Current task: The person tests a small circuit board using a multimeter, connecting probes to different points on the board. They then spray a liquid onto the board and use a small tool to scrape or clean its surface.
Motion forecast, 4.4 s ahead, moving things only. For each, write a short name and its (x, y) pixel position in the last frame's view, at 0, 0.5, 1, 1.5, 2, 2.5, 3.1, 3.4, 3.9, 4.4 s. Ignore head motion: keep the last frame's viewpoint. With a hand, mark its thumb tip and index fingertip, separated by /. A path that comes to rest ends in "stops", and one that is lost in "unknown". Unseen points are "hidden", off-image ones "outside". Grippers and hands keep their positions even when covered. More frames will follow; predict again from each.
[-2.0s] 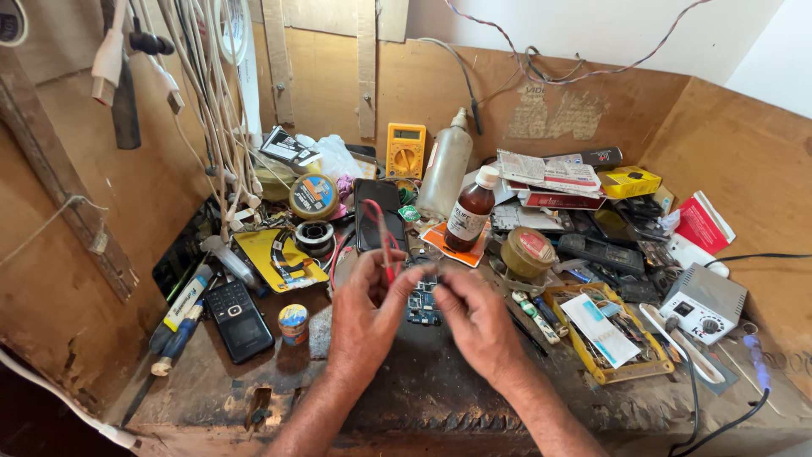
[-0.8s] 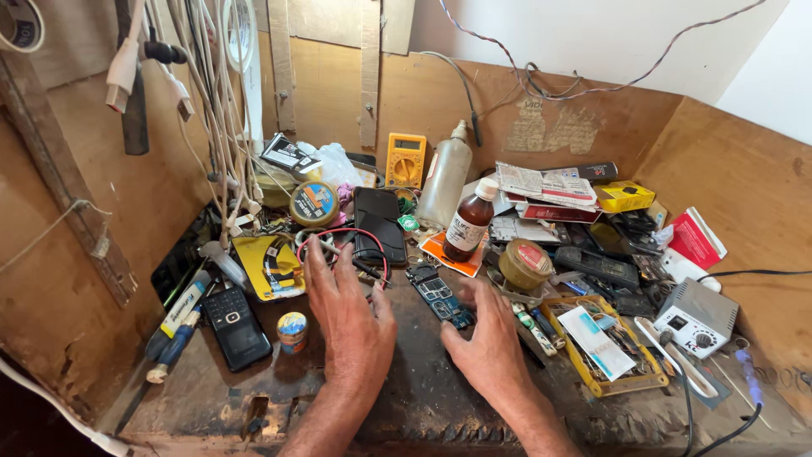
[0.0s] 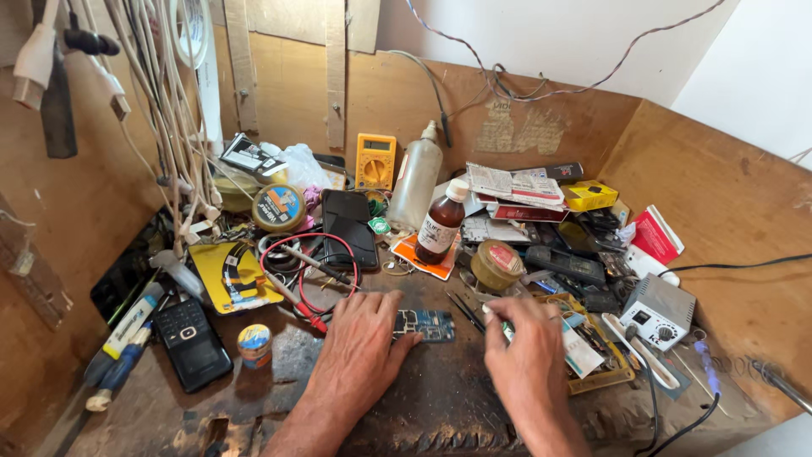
small blue phone circuit board: (414, 325) (411, 323) (397, 308) (396, 297) stops
left hand: (417, 338)/(396, 294) (412, 339)/(389, 306) (395, 329)/(377, 302) (393, 327)/(377, 297) (393, 310)/(381, 295) (395, 313)/(385, 298) (382, 328)/(372, 290) (376, 325)/(370, 297) (380, 322)/(369, 298) (371, 316)/(353, 299)
right hand: (489, 318)/(492, 306) (500, 310)/(510, 311) (484, 303)/(489, 306) (458, 310)/(469, 291) (456, 304)/(468, 288) (461, 309)/(471, 296) (457, 311)/(468, 305) (462, 312)/(474, 304) (472, 322)/(486, 308) (537, 326)/(543, 315)

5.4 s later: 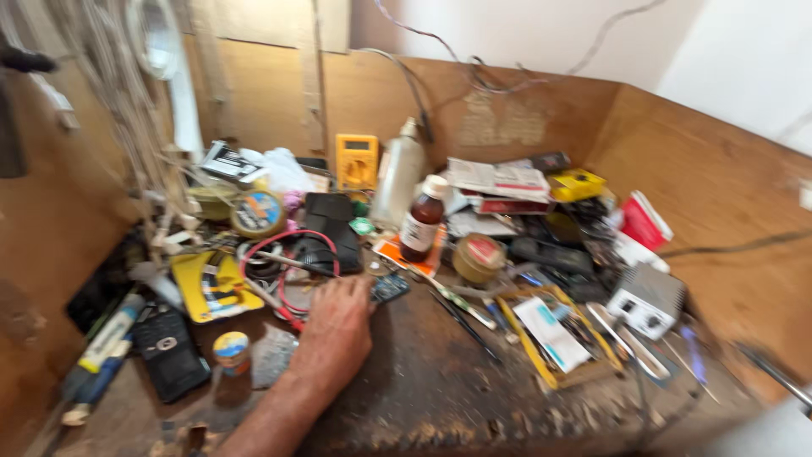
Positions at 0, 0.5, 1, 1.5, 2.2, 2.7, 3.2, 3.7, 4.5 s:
clear plastic spray bottle: hidden hidden hidden hidden outside outside (466, 371) (320, 269) (324, 254)
small clear spray bottle cap: hidden hidden hidden hidden hidden outside (544, 267) (342, 172) (344, 184)
left hand: (368, 308)/(368, 283) (378, 304)/(366, 284) (374, 305)/(364, 274) (376, 303)/(363, 280) (369, 304)/(368, 288) outside/(487, 383) (478, 431)/(427, 320) (352, 283)/(311, 227) (349, 267)/(314, 210)
right hand: outside (461, 378)/(465, 375) (441, 354)/(445, 350) (486, 369)/(491, 363) outside (752, 456)/(740, 433) (536, 283)/(513, 277) (392, 261)/(388, 240) (389, 270)/(394, 254)

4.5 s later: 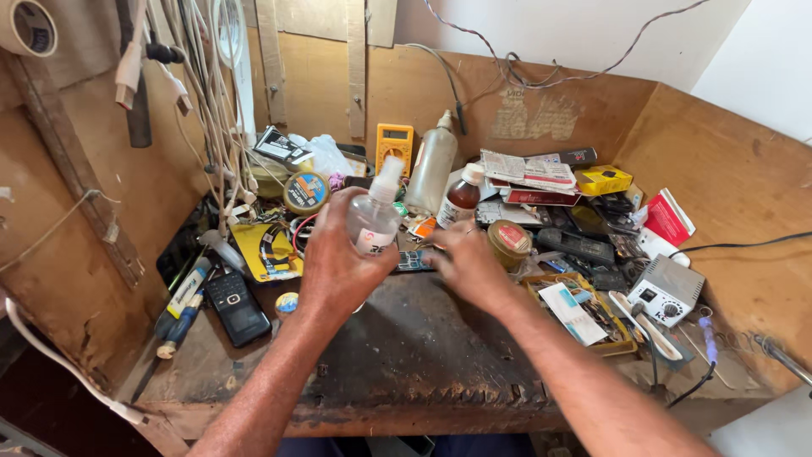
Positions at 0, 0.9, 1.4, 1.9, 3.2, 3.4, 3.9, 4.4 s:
clear plastic spray bottle: (370, 231) (415, 247) (418, 252) (420, 254) (367, 233) (369, 239) (383, 219) (408, 249)
small clear spray bottle cap: (392, 169) (463, 214) (466, 225) (470, 227) (524, 220) (537, 252) (508, 269) hidden
left hand: (392, 244)/(364, 191) (431, 264)/(415, 210) (429, 267)/(420, 213) (431, 273)/(425, 218) (421, 232)/(411, 213) (421, 233)/(407, 212) (411, 189)/(397, 181) (433, 187)/(428, 191)
right hand: (424, 251)/(428, 238) (449, 213)/(456, 223) (459, 227)/(459, 215) (461, 230)/(469, 227) (518, 232)/(518, 244) (528, 266)/(528, 246) (502, 283)/(505, 264) (467, 249)/(470, 224)

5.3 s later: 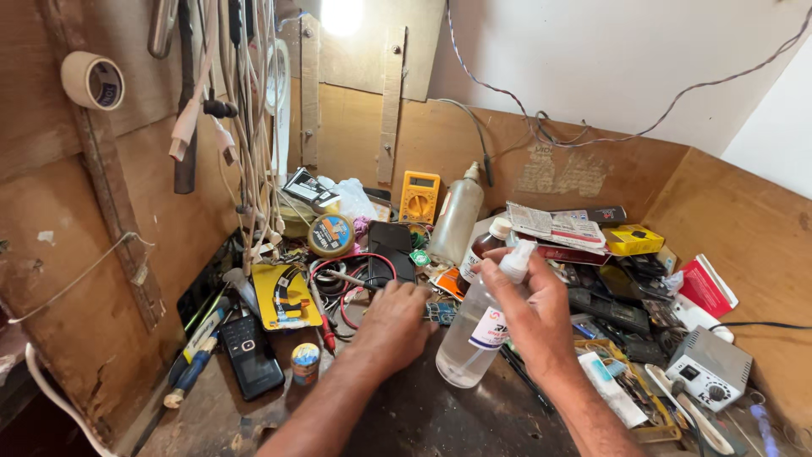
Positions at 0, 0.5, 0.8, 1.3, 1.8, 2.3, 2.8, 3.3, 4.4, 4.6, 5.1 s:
small blue phone circuit board: (434, 312) (439, 312) (431, 268) (389, 257) (410, 265) (393, 259) (396, 221) (382, 209) (383, 226) (386, 236) (377, 235)
clear plastic spray bottle: (481, 324) (474, 328) (475, 327) (465, 297) (465, 295) (464, 296) (447, 294) (433, 293) (447, 280) (452, 283) (439, 287)
left hand: (432, 327)/(428, 299) (430, 327)/(418, 294) (422, 291)/(413, 281) (407, 266)/(408, 260) (417, 266)/(424, 265) (383, 252)/(405, 254) (380, 213)/(400, 216) (366, 194)/(385, 214) (367, 218)/(382, 229) (375, 226)/(388, 235) (375, 245)/(377, 224)
right hand: (489, 268)/(485, 261) (471, 277)/(473, 267) (478, 273)/(477, 268) (504, 237)/(470, 229) (502, 216)/(452, 235) (497, 222)/(459, 246) (462, 209)/(435, 245) (403, 203)/(401, 242) (423, 253)/(436, 235) (447, 239)/(451, 225) (449, 225)/(434, 229)

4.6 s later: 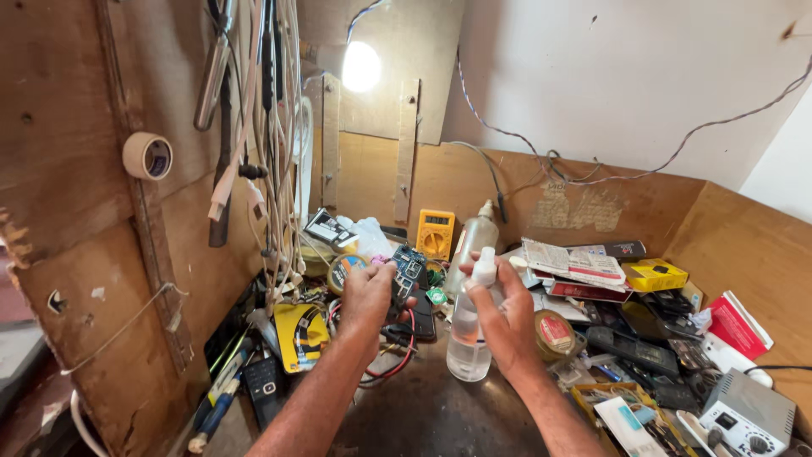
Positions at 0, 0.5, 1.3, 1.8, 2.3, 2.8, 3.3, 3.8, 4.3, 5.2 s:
small blue phone circuit board: (403, 277) (395, 276) (381, 256) (394, 267) (389, 272) (388, 279) (386, 283) (377, 280) (382, 286) (385, 294)
clear plastic spray bottle: (471, 325) (457, 328) (475, 333) (462, 341) (463, 341) (460, 346) (460, 347) (453, 342) (460, 346) (462, 345)
left hand: (393, 266)/(406, 275) (393, 285)/(394, 263) (384, 268)/(379, 239) (397, 275)/(399, 249) (389, 280)/(390, 256) (387, 288)/(386, 263) (385, 292)/(385, 269) (376, 289)/(378, 265) (382, 295)/(381, 270) (383, 305)/(385, 283)
right hand: (464, 280)/(468, 266) (465, 268)/(451, 270) (464, 251)/(452, 290) (423, 252)/(430, 293) (418, 254)/(425, 287) (418, 253)/(428, 286) (410, 258)/(427, 281) (411, 263)/(429, 285) (414, 261)/(431, 286) (417, 262)/(432, 291)

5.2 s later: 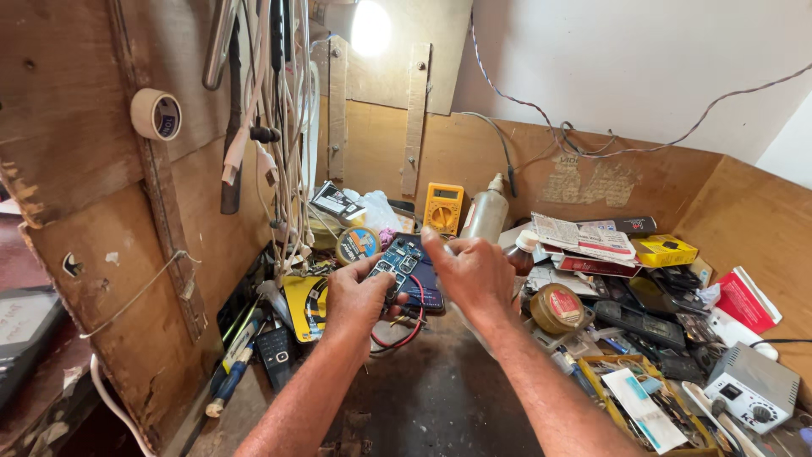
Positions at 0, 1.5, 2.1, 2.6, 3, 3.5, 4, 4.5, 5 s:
small blue phone circuit board: (396, 265) (450, 376) (432, 382) stops
clear plastic spray bottle: (471, 317) (520, 315) (520, 308) (521, 313) (523, 315) (523, 313) (526, 312) (523, 315) (526, 320)
small clear spray bottle cap: hidden (607, 337) (562, 361) (596, 322) (551, 248) (542, 256) (554, 256) (543, 262) (543, 274)
left hand: (392, 277)/(394, 255) (442, 367)/(430, 341) (548, 339)/(496, 287) (547, 340)/(496, 287) (549, 339)/(499, 284) (548, 342)/(499, 284) (546, 336)/(503, 278) (541, 338)/(498, 282) (538, 337)/(499, 284)
right hand: (427, 234)/(442, 264) (605, 336)/(609, 342) (559, 370)/(578, 363) (589, 324)/(605, 334) (559, 249)/(555, 235) (533, 251)/(534, 250) (516, 215)/(540, 260) (486, 200)/(524, 267) (474, 220)/(512, 269)

